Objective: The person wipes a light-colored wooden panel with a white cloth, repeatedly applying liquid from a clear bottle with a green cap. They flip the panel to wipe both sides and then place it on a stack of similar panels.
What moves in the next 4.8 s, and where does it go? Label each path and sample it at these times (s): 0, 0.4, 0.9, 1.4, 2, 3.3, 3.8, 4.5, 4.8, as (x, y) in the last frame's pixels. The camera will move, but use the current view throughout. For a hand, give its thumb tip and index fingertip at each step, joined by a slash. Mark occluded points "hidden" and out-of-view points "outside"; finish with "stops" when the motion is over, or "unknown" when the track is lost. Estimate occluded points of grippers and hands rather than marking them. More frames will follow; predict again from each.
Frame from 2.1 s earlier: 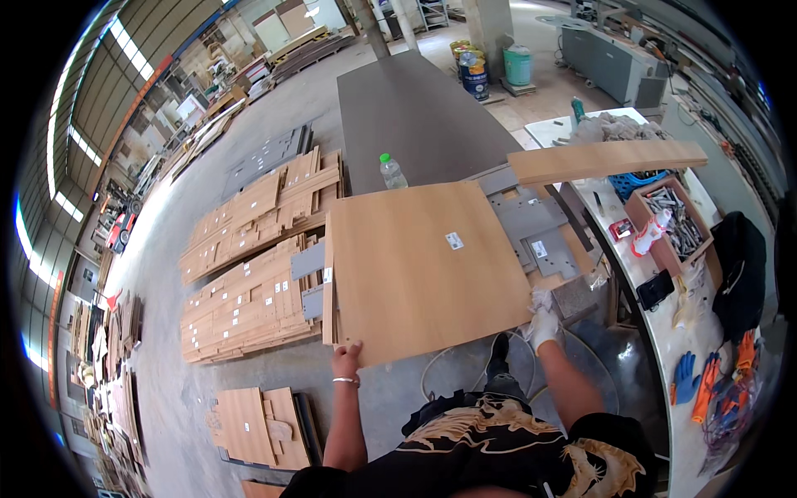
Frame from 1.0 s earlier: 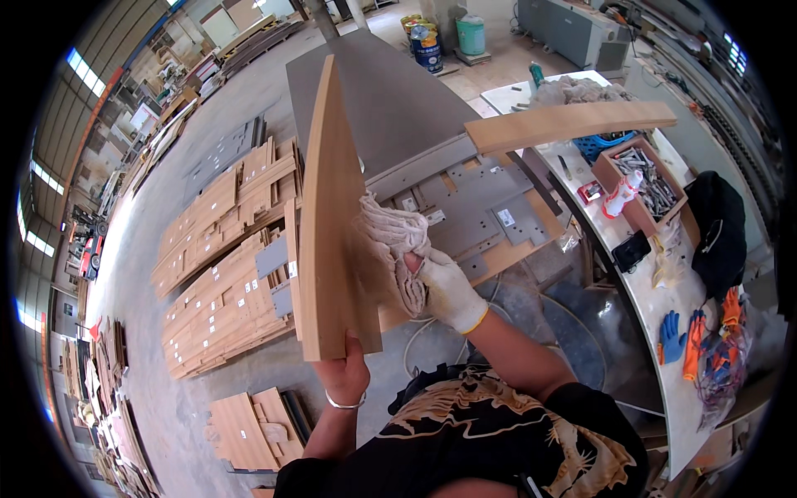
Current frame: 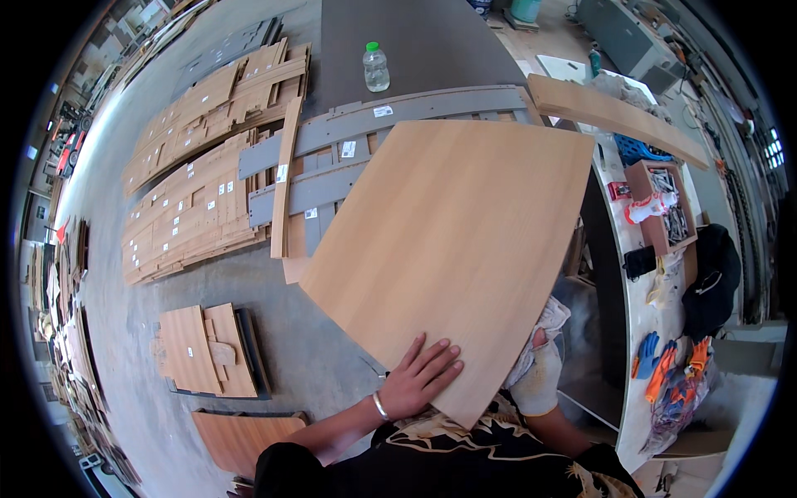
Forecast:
light wooden panel: (452, 255) (449, 238) (436, 241) (415, 196) (431, 180) (432, 191) (426, 175) stops
white cloth: (545, 326) (552, 307) (541, 290) (531, 257) (537, 227) (435, 158) (401, 135) (405, 124) (406, 142)
left hand: (437, 385)/(460, 360) (491, 354)/(508, 330) (498, 345)/(512, 320) (486, 274)/(494, 247) (411, 205)/(396, 184) (339, 166)/(336, 181) (397, 145)/(393, 140) (407, 138)/(411, 118) (396, 132)/(396, 134)
right hand: (542, 329)/(526, 311) (548, 301)/(537, 298) (536, 286)/(530, 283) (538, 244)/(531, 242) (551, 226)/(539, 219) (446, 148)/(442, 151) (412, 138)/(403, 141) (422, 128)/(409, 133) (428, 132)/(415, 136)

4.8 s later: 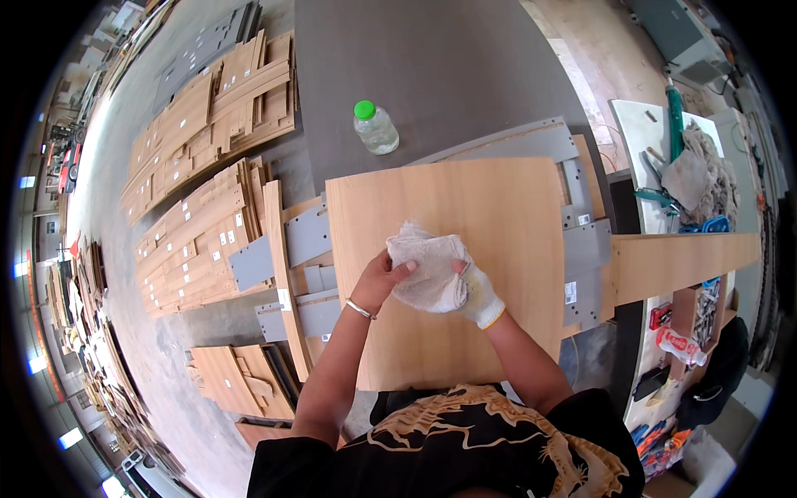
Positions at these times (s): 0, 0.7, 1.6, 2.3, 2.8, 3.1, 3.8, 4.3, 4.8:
white cloth: (427, 269) (429, 272) (481, 222) (472, 185) (450, 180) (449, 167) (439, 166) (333, 173) (336, 179)
clear bottle with green cap: (376, 128) (376, 128) (376, 128) (398, 146) (367, 150) (373, 142) (374, 130) stops
left hand: (414, 263)/(412, 249) (414, 247)/(411, 242) (372, 154)/(351, 138) (386, 155)/(399, 142) (356, 160)/(367, 148) (368, 151)/(366, 131) (407, 307)/(393, 283) (430, 319)/(417, 295) (428, 319)/(414, 294)
right hand: (455, 258)/(437, 246) (441, 274)/(436, 244) (496, 230)/(492, 208) (498, 188)/(475, 176) (479, 179)/(455, 166) (485, 164)/(457, 151) (440, 197)/(441, 174) (342, 191)/(336, 177) (341, 192)/(336, 175)

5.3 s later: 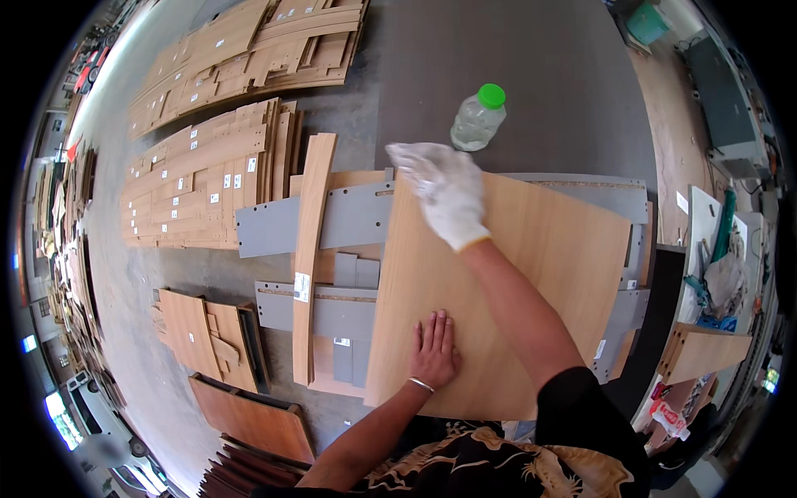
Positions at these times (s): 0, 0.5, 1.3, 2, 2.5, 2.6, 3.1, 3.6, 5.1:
white cloth: (426, 166) (430, 166) (392, 196) (383, 207) (381, 270) (388, 215) (385, 207) (370, 321) (381, 336)
left hand: (453, 347)/(445, 317) (455, 348)/(449, 319) (460, 347)/(453, 316) (462, 345)/(454, 314) (460, 348)/(453, 323) (462, 344)/(454, 320) (463, 348)/(455, 316) (467, 346)/(459, 316) (475, 352)/(475, 326)
right hand: (428, 184)/(424, 159) (432, 187)/(431, 158) (389, 223)/(386, 206) (388, 238)/(379, 215) (389, 282)/(377, 263) (391, 242)/(383, 224) (395, 235)/(378, 209) (386, 327)/(368, 310) (414, 340)/(404, 323)

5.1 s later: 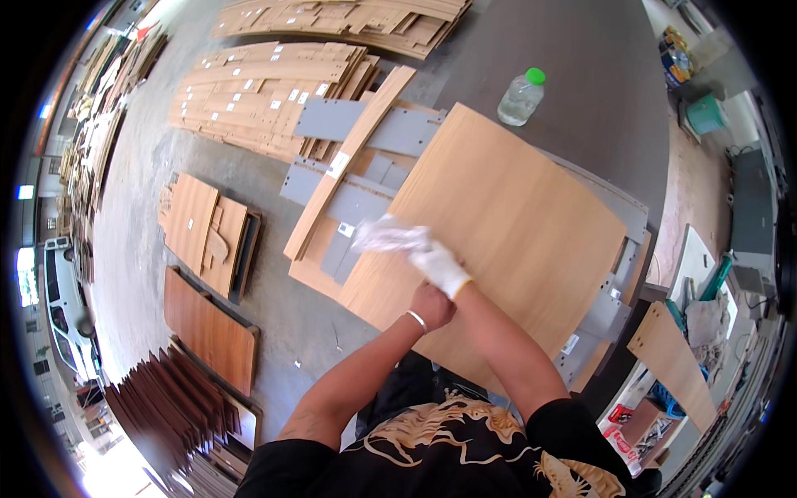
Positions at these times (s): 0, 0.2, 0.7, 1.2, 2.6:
white cloth: (389, 235) (536, 220) (551, 260) (567, 222) (352, 290)
clear bottle with green cap: (521, 98) (521, 98) (532, 92) (541, 146) (368, 370)
left hand: (462, 294)/(471, 266) (448, 250)/(459, 230) (535, 110)/(518, 83) (520, 149)/(535, 146) (381, 373)/(367, 356)
right hand: (416, 248)/(413, 234) (550, 225)/(539, 207) (580, 278)/(567, 251) (592, 244)/(578, 211) (363, 276)/(352, 260)

